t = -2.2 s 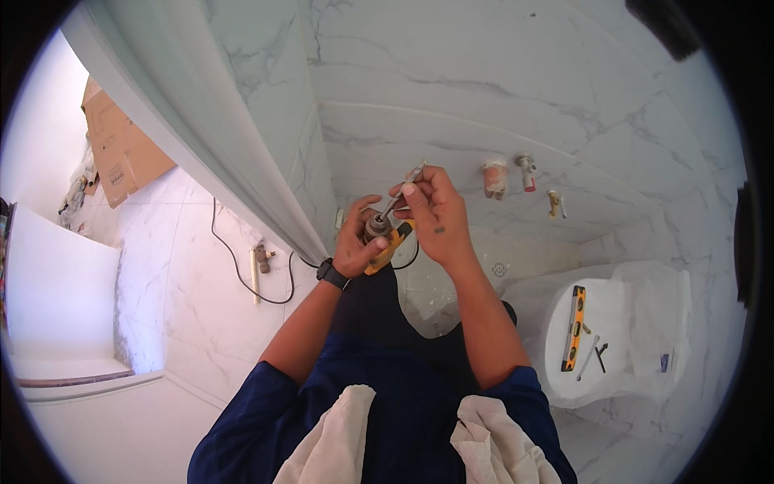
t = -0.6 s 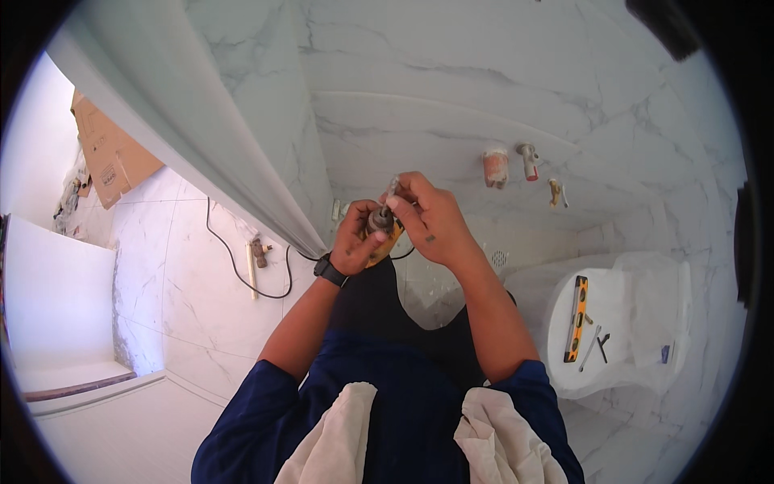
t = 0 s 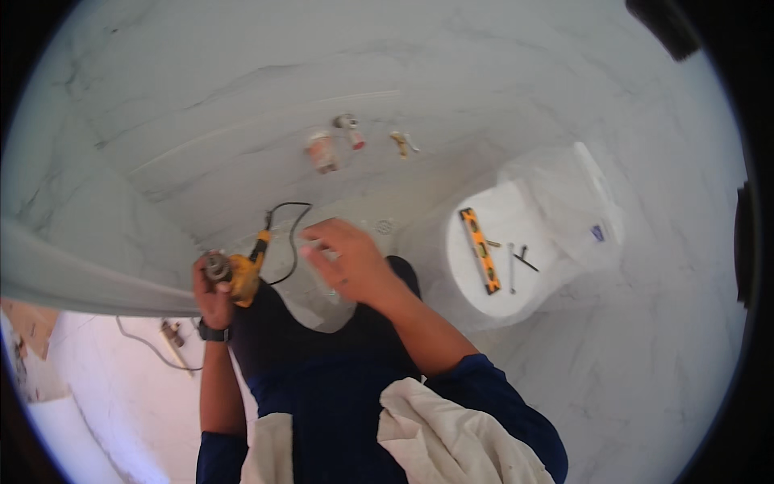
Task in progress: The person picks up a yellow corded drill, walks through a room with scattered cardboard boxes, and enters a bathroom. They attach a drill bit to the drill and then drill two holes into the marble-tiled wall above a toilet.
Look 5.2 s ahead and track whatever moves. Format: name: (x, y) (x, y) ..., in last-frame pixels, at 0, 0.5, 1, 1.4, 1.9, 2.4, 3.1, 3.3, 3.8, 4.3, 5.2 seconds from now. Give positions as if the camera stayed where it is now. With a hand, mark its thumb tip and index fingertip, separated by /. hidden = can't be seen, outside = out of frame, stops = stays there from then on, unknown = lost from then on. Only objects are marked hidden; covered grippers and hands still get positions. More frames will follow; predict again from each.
yellow corded drill: (241, 277) (245, 277) (254, 273) (255, 285) (257, 284) (253, 283) (242, 281) (247, 285) (255, 286) (264, 283) (266, 279)
metal drill bit: (206, 255) (212, 239) (218, 222) (225, 223) (231, 223) (232, 227) (218, 258) (219, 259) (224, 232) (245, 226) (241, 227)
black T-shaped chuck key: (524, 258) (523, 253) (405, 222) (254, 273) (263, 280) hidden hidden hidden (265, 268) (276, 262) (272, 263)
left hand: (225, 287)/(212, 253) (223, 270)/(207, 245) (242, 264)/(227, 237) (245, 269)/(232, 237) (251, 263)/(242, 240) (248, 259)/(246, 240) (243, 276)/(233, 260) (248, 271)/(236, 262) (245, 268)/(244, 246) (260, 265)/(250, 242) (262, 266)/(252, 240)
right hand: (321, 247)/(324, 230) (529, 259)/(525, 252) (415, 231)/(419, 222) (268, 282)/(264, 275) (268, 290)/(260, 261) (248, 304)/(221, 241) (237, 280)/(227, 258) (239, 270)/(231, 252) (264, 277)/(256, 253) (276, 272)/(269, 258) (286, 269)/(280, 255)

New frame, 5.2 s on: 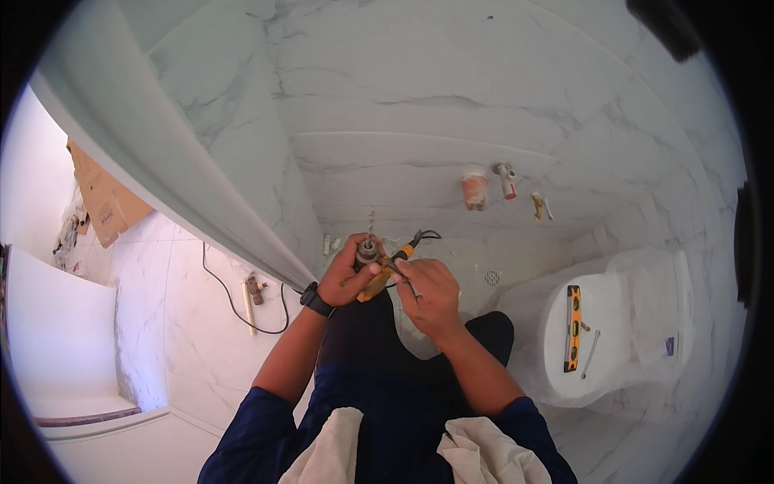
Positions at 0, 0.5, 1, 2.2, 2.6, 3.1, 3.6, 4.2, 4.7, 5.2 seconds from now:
yellow corded drill: (375, 278) (373, 278) (367, 284) (351, 284) (402, 271) (390, 272) (402, 266) (372, 288) (387, 269) (398, 280)
metal drill bit: (371, 224) (370, 226) (363, 234) (334, 251) (318, 253) (296, 250) (287, 243) (338, 232) (352, 236) (356, 223)
black T-shaped chuck key: (393, 266) (384, 265) hidden (357, 292) (353, 283) (347, 276) (357, 271) (394, 277) (421, 281) (610, 316)
left hand: (377, 266)/(376, 239) (379, 270)/(375, 244) (370, 277)/(371, 254) (350, 281)/(358, 263) (341, 281)/(345, 262) (312, 285)/(341, 252) (311, 273)/(326, 260) (345, 259)/(356, 246) (360, 259)/(366, 249) (360, 237)/(371, 233)
right hand: (400, 277)/(401, 262) (397, 278)/(388, 262) (386, 292)/(378, 268) (341, 304)/(334, 254) (332, 303)/(327, 259) (315, 302)/(313, 257) (325, 286)/(325, 246) (362, 264)/(364, 289) (383, 273)/(383, 296) (608, 316)/(608, 315)

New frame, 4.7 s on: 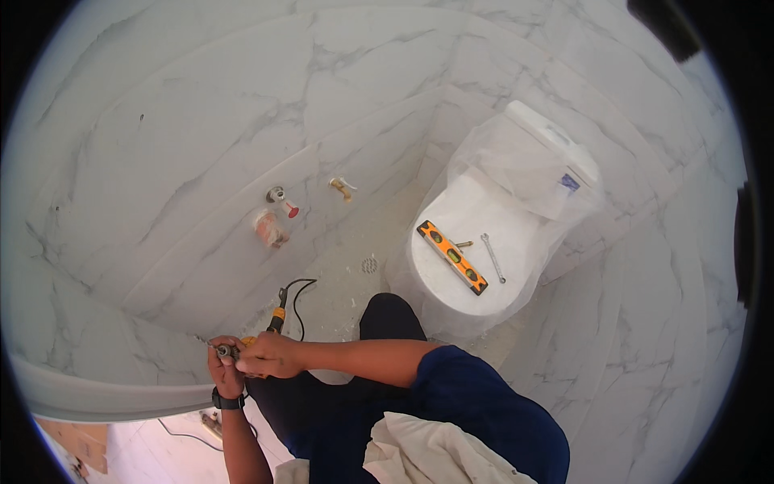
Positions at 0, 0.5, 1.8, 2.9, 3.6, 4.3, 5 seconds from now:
yellow corded drill: (250, 347) (253, 355) (276, 350) (312, 276) (242, 237) (241, 237) (216, 201)
metal drill bit: (208, 345) (194, 339) (169, 295) (184, 176) (134, 140) stops
black T-shaped chuck key: (238, 358) (482, 211) (486, 237) stops
left hand: (222, 359)/(228, 344) (201, 349)/(212, 335) (257, 342)/(251, 314) (277, 255)/(289, 236) (184, 185)/(241, 192) (177, 185)/(237, 189) (311, 319)/(302, 279)
right hand: (238, 359)/(258, 372) (484, 214)/(484, 213) (311, 388)/(297, 342) (339, 353)/(332, 313) (259, 330)/(270, 252) (252, 334)/(275, 252) (285, 314)/(273, 266)

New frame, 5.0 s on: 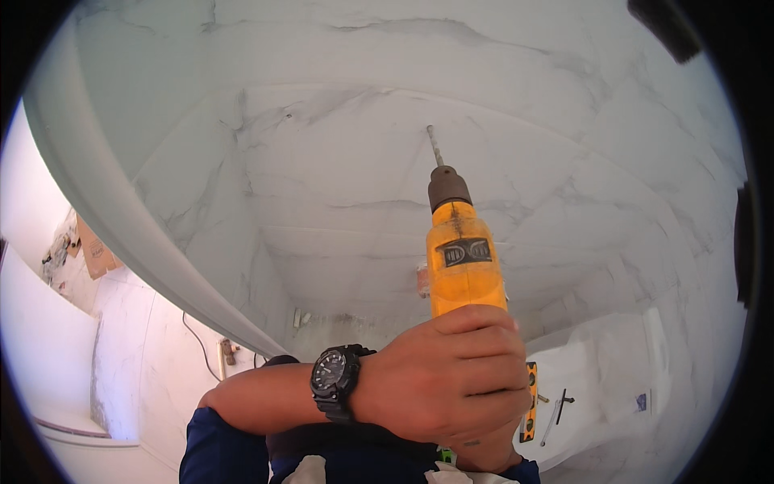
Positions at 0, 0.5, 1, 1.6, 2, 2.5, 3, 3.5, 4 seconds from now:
yellow corded drill: (466, 266) (469, 255) (499, 239) (495, 245) (465, 251) stops
left hand: (493, 418)/(516, 395) (509, 408)/(522, 390) (559, 382)/(543, 374) (540, 398)/(532, 391) (505, 396)/(510, 399) (510, 399)/(512, 395) (506, 399)/(509, 397) (505, 397)/(510, 398) (510, 404)/(513, 401)
right hand: (431, 376)/(451, 337) (482, 383)/(495, 357) (514, 382)/(540, 354) (482, 391)/(527, 356) (427, 382)/(465, 354) (429, 382)/(463, 353) (420, 380)/(457, 349) (419, 380)/(456, 353) (423, 384)/(460, 359)

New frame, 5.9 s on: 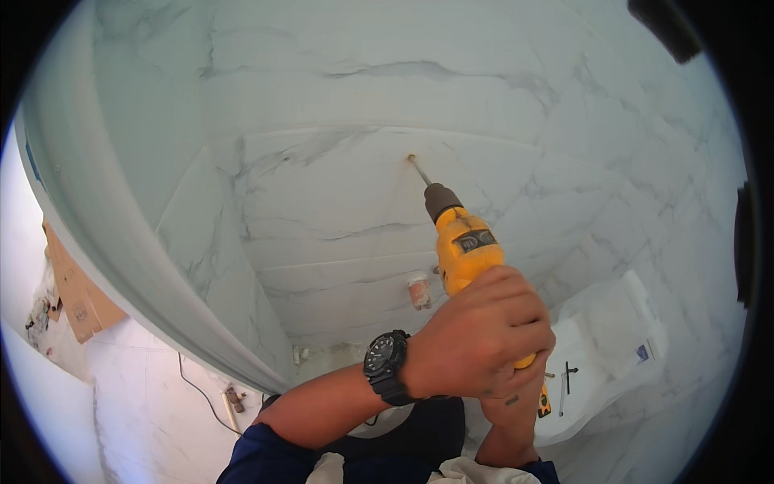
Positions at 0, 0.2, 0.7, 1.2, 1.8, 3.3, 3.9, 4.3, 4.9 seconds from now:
yellow corded drill: (469, 250) (474, 245) (473, 245) (472, 245) (472, 244) (472, 241) (473, 240) (475, 240) (472, 234)
right hand: (473, 362)/(504, 313) (480, 354)/(509, 305) (479, 345)/(508, 298) (478, 346)/(506, 303) (476, 346)/(503, 306) (473, 350)/(497, 317) (475, 348)/(497, 319) (479, 342)/(499, 314) (471, 358)/(493, 330)

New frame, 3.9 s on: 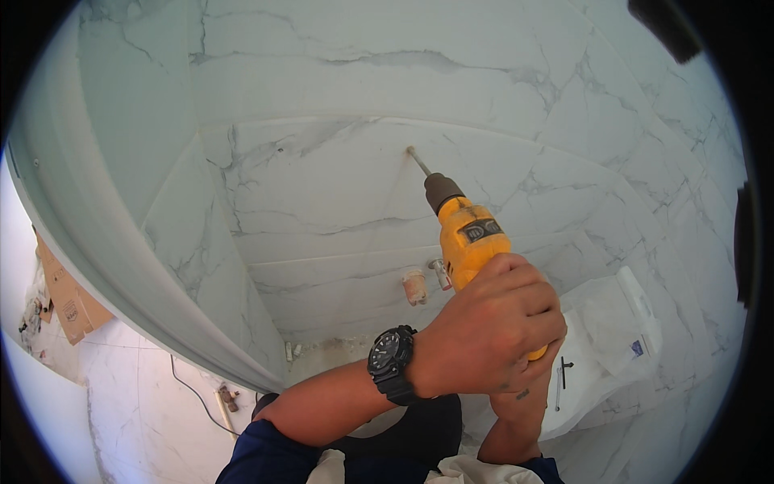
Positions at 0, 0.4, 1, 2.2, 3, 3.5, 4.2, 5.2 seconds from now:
metal drill bit: (420, 162) (418, 163) (430, 175) (420, 163) stops
right hand: (477, 351)/(498, 320) (480, 344)/(501, 316) (475, 361)/(496, 333) (486, 357)/(511, 324) (487, 359)/(513, 318) (486, 358)/(513, 313) (488, 358)/(516, 307) (481, 358)/(508, 304)

